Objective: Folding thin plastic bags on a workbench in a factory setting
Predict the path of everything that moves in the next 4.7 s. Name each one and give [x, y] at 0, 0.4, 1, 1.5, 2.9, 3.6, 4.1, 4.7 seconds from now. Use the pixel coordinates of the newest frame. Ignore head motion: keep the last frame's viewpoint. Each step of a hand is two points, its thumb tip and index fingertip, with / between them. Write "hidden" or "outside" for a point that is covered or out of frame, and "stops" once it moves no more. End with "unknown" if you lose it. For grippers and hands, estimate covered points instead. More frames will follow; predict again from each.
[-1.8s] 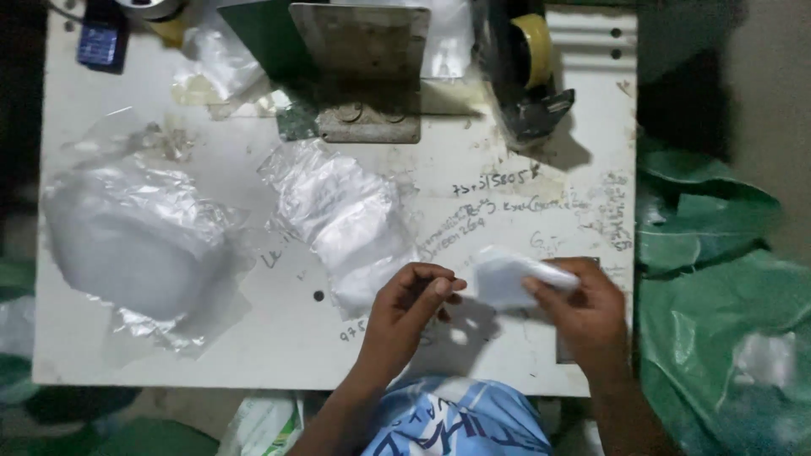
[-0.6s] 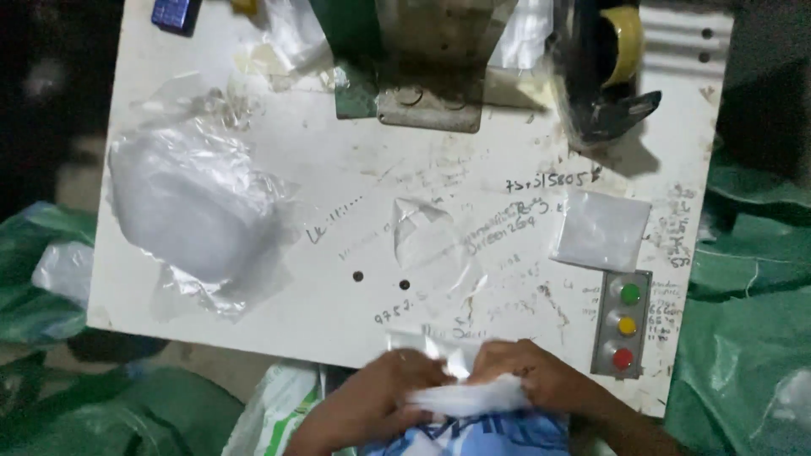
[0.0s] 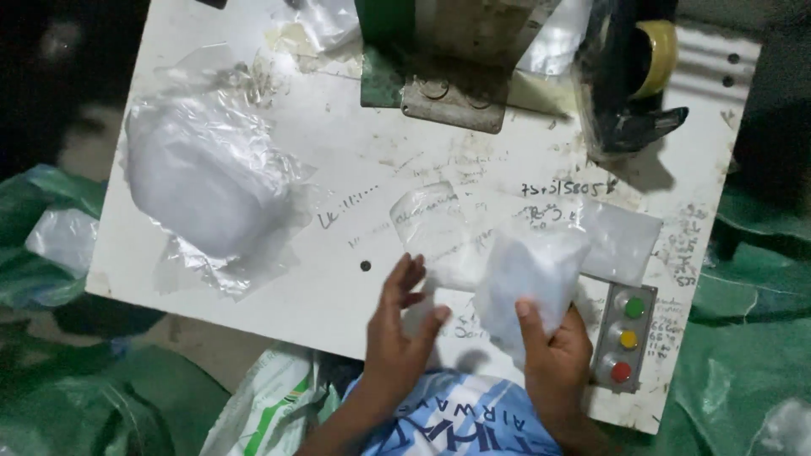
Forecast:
bundle of thin plastic bags: [530, 289] [485, 313] [489, 311] [450, 316] [485, 287] [482, 289] [481, 301] [466, 320]
single clear plastic bag: hidden hidden [312, 228] [441, 253] [487, 265] [482, 274] [480, 293] [467, 315]
left hand: [451, 312]/[417, 262] [380, 283]/[384, 286] [278, 248]/[274, 230] [399, 271]/[407, 287] [481, 309]/[475, 262] [472, 269]/[479, 238] [472, 288]/[474, 282] [459, 309]/[457, 292]
right hand: [515, 307]/[516, 293] [479, 314]/[480, 291] [489, 299]/[497, 284] [465, 304]/[469, 288] [489, 293]/[503, 258] [475, 343]/[479, 312] [482, 336]/[525, 273] [478, 324]/[504, 269]

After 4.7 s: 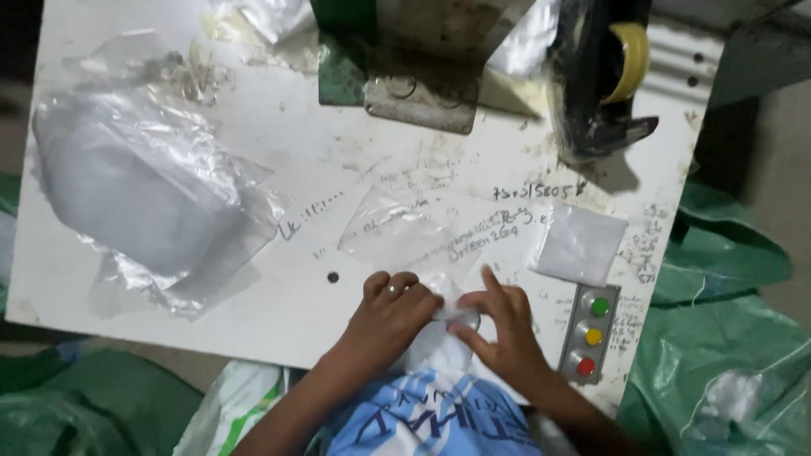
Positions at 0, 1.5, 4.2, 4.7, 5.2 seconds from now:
bundle of thin plastic bags: [441, 332] [439, 237] hidden hidden hidden
green woven sack: [722, 247] [722, 247] [768, 274] [747, 230] [767, 267]
single clear plastic bag: [441, 323] [439, 237] hidden hidden hidden
left hand: [433, 316]/[431, 300] [468, 287]/[465, 286] unknown
right hand: [452, 330]/[477, 276] [628, 148]/[622, 165] [695, 275]/[688, 293] [621, 273]/[623, 271] [788, 288]/[766, 279]

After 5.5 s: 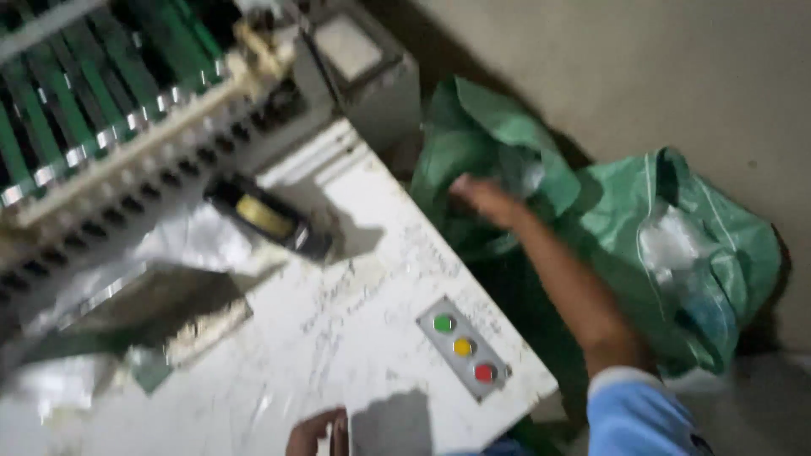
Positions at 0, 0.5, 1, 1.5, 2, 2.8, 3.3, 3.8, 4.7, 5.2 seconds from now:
bundle of thin plastic bags: [190, 241] [190, 241] [190, 241] [153, 225] [257, 332] outside outside [328, 453] outside outside
bundle of thin plastic bags: [61, 383] [61, 383] [61, 383] outside [259, 423] [230, 432] stops
green woven sack: [492, 165] [508, 189] stops
left hand: [342, 420]/[344, 410] [338, 415]/[345, 410] [34, 401]/[59, 397] [7, 376]/outside [236, 426]/[189, 400] outside outside outside outside outside
right hand: [469, 191]/[459, 187] [585, 180]/[577, 177] [274, 252]/[278, 247] [197, 222]/[203, 202] [285, 311]/[314, 268] outside outside/[333, 455] [333, 450]/[340, 417] [332, 447]/[346, 446] unknown

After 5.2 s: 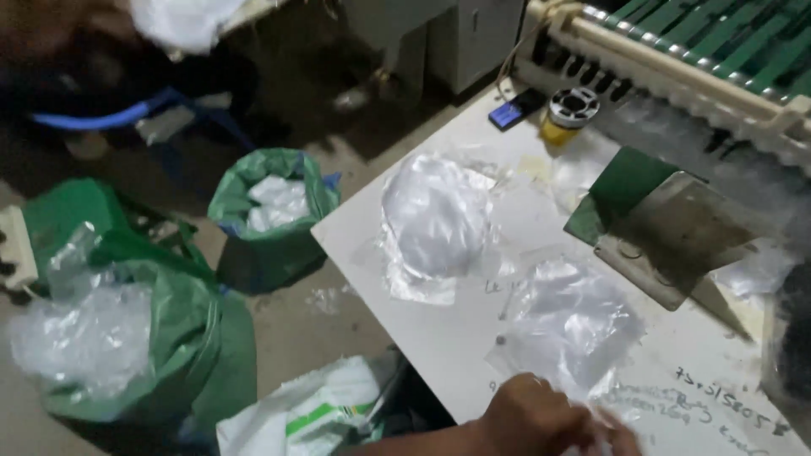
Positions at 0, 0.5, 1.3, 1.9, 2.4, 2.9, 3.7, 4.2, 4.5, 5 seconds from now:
bundle of thin plastic bags: [596, 433] outside [608, 450] outside outside outside outside [623, 436] [622, 439] outside
single clear plastic bag: [589, 428] [621, 448] [624, 432] [613, 451] outside outside outside [623, 436] [622, 439] outside
left hand: [584, 419]/[566, 429] outside outside [600, 446]/[603, 433] outside/[579, 440] [573, 447]/[571, 445] outside outside outside outside

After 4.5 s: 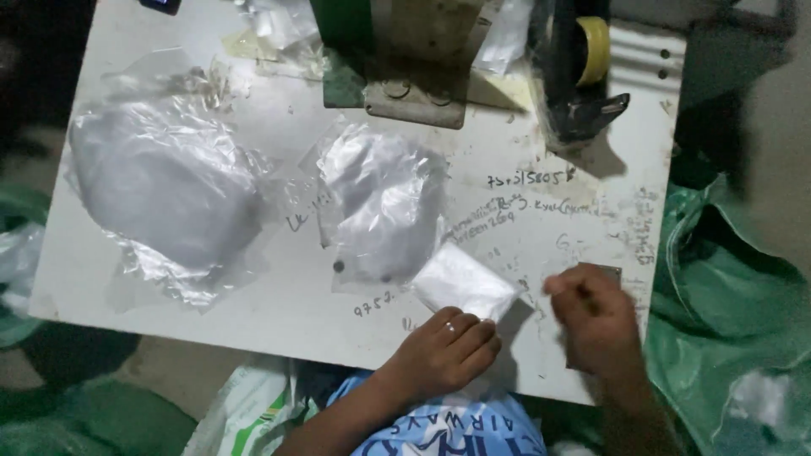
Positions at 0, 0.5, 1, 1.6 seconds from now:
bundle of thin plastic bags: [464, 285] [506, 340] [554, 248] [554, 248]
bundle of thin plastic bags: [380, 203] [380, 203] [380, 203] [399, 194]
single clear plastic bag: [464, 285] [506, 340] [554, 248] [554, 248]
left hand: [493, 339]/[494, 338] [485, 309]/[476, 302] [371, 250]/[363, 233] [378, 190]/[359, 202]
right hand: [550, 275]/[552, 298] [514, 315]/[508, 297] [433, 246]/[460, 207] [410, 212]/[436, 172]

